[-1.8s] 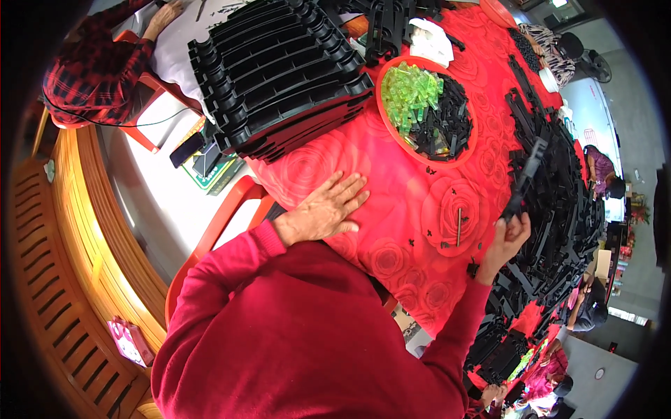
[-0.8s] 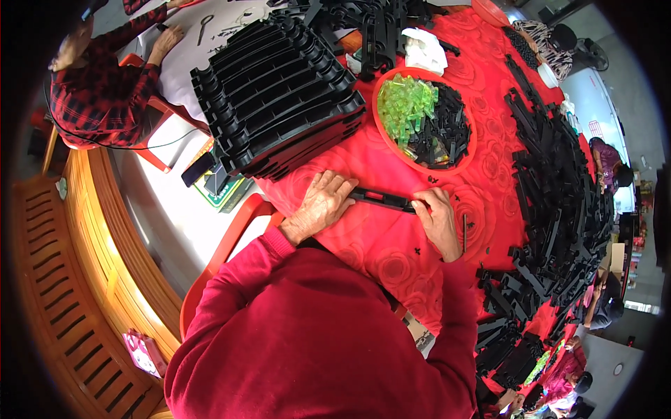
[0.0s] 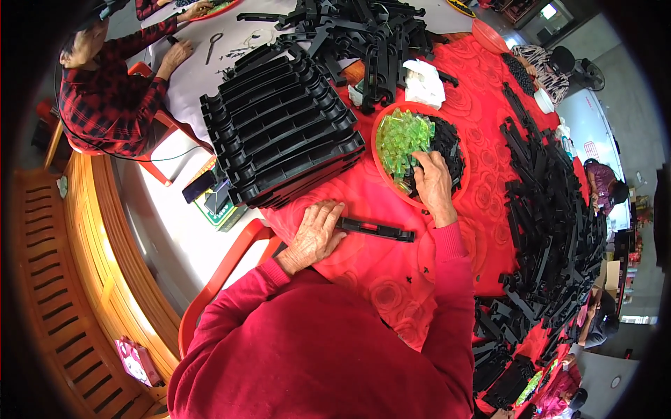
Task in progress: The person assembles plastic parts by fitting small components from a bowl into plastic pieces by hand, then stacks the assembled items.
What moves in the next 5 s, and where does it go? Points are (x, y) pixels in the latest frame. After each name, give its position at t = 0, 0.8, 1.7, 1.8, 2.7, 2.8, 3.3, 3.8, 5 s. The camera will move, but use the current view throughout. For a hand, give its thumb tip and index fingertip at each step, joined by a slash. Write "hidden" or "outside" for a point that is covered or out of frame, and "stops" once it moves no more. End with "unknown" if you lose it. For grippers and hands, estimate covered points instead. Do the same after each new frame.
small black plastic insert: hidden hidden (455, 147) (456, 147) (411, 218) (406, 216) (398, 223) stops
small translucent green piece: hidden hidden hidden hidden hidden hidden hidden (406, 159) (368, 230)
left hand: (341, 234)/(342, 203) (339, 235)/(344, 212) (340, 234)/(344, 214) (340, 234)/(344, 214) (338, 232)/(342, 212) (339, 231)/(342, 212) (340, 233)/(343, 213) (341, 233)/(344, 210) (346, 243)/(348, 222)
right hand: (420, 170)/(416, 155) (414, 161)/(425, 159) (431, 158)/(438, 162) (433, 159)/(440, 164) (413, 223)/(420, 222) (412, 217)/(418, 216) (400, 169)/(408, 169) (401, 165)/(407, 165) (377, 234)/(381, 232)

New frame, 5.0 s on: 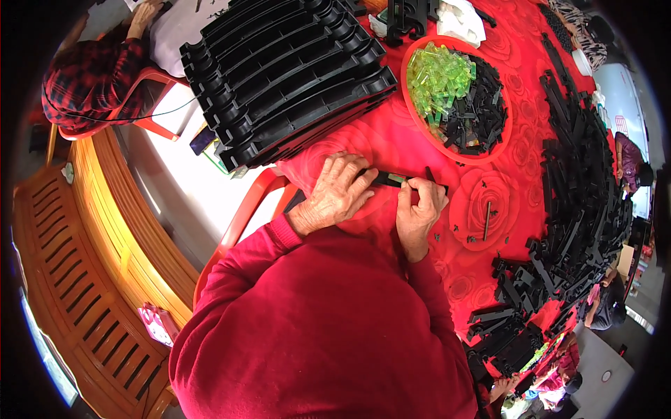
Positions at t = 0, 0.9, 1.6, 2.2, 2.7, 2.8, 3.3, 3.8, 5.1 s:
small black plastic insert: (429, 174) (429, 174) (429, 174) (429, 174) (429, 174) (429, 174) (429, 174) (426, 175) (386, 191)
left hand: (370, 195)/(373, 171) (379, 195)/(386, 177) (378, 194)/(385, 179) (376, 191)/(385, 177) (379, 192)/(387, 180) (380, 191)/(388, 180) (375, 189)/(384, 180) (368, 193)/(377, 185) (381, 175)/(378, 176)
right hand: (406, 184)/(410, 183) (410, 182)/(414, 184) (401, 193)/(409, 181) (399, 192)/(405, 179) (396, 197)/(401, 177) (396, 197)/(400, 178) (445, 194)/(450, 179) (432, 175)/(443, 179) (396, 198)/(398, 199)

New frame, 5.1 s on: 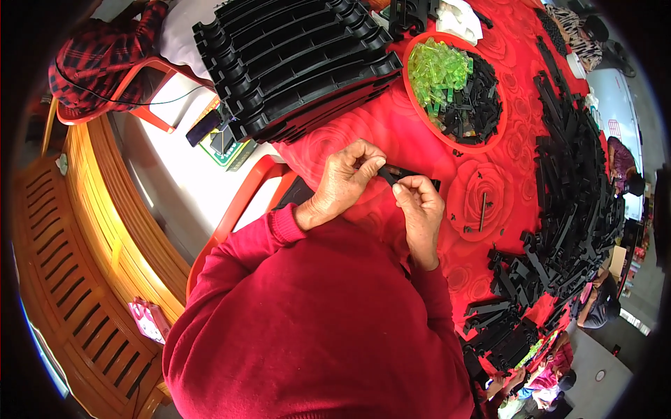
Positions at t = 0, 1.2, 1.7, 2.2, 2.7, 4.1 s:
long black plastic bar: (398, 175) (380, 167) (379, 171) (377, 172) (386, 174) (386, 172)
left hand: (381, 160)/(379, 161) (355, 179)/(360, 163) (351, 182)/(363, 172) (359, 186)/(365, 173) (369, 187)/(380, 171) (367, 181)/(382, 171)
right hand: (396, 183)/(398, 184) (407, 173)/(413, 175) (404, 173)/(410, 176) (400, 173)/(407, 175) (400, 171)/(406, 176) (398, 175)/(405, 171)

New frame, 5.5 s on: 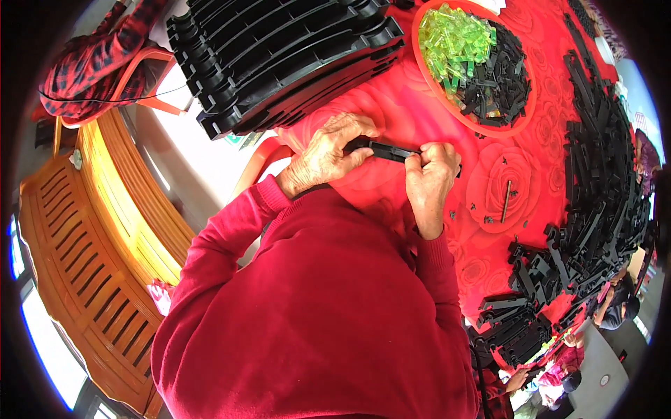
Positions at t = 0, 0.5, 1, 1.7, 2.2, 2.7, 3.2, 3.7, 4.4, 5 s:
long black plastic bar: (394, 153) (401, 153) (404, 152) (408, 156) (408, 155) stops
left hand: (367, 156)/(376, 134) (394, 153)/(390, 142) (398, 151)/(386, 142) (396, 151)/(384, 140) (404, 157)/(389, 142) (404, 158)/(394, 140) (405, 161)/(396, 142) (408, 159)/(398, 142) (399, 156)/(397, 143) (409, 155)/(395, 141)
right hand: (415, 157)/(422, 151) (416, 157)/(424, 152) (424, 168)/(424, 156) (428, 175)/(424, 173) (425, 186)/(419, 185) (426, 189)/(420, 186) (424, 187)/(419, 186) (439, 168)/(443, 152) (427, 160)/(434, 154) (424, 156)/(433, 152)

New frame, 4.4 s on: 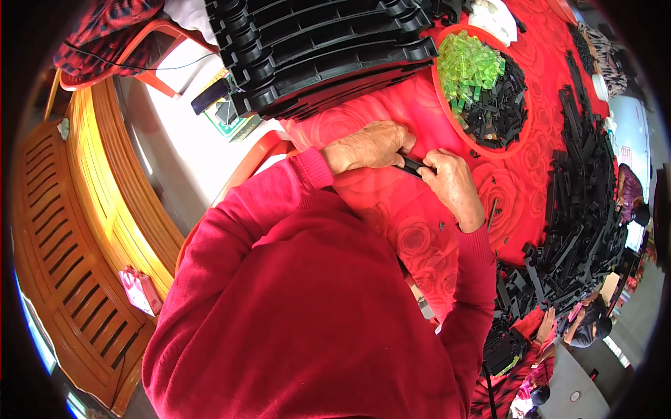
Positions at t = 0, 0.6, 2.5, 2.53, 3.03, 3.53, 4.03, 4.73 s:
long black plastic bar: (407, 164) (412, 165) (413, 160) (413, 161) (406, 161) (385, 151) (386, 150) (395, 154)
left hand: (398, 165)/(398, 153) (406, 165)/(395, 151) (410, 156)/(405, 145) (410, 156)/(405, 145) (402, 151)/(399, 141) (370, 160)/(379, 134) (375, 158)/(382, 141) (380, 164)/(386, 141)
right hand: (424, 172)/(432, 167) (421, 168)/(430, 165) (424, 165)/(429, 159) (425, 164)/(430, 158) (449, 163)/(452, 156) (409, 158)/(419, 154) (403, 157)/(418, 157) (402, 156)/(413, 150)

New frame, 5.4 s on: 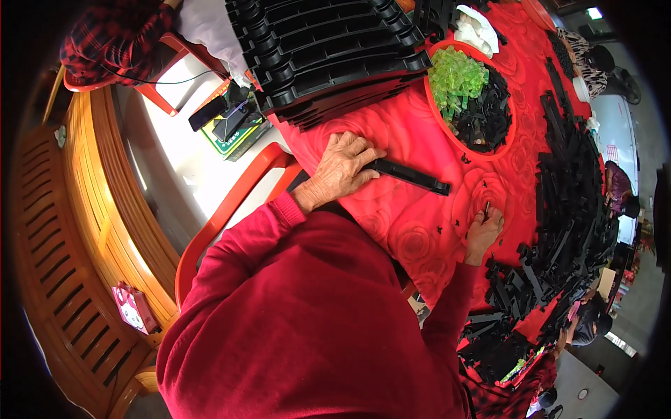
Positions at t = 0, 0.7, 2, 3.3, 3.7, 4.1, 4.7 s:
long black plastic bar: (396, 171) (402, 173) outside outside outside outside outside
left hand: (373, 177)/(383, 155) (375, 179)/(389, 170) outside outside outside outside outside
right hand: (480, 213)/(489, 209) (482, 215)/(488, 213) (479, 212)/(486, 209) (479, 213)/(485, 209) (479, 213)/(485, 210) (479, 213)/(485, 210) (505, 217)/(506, 222)

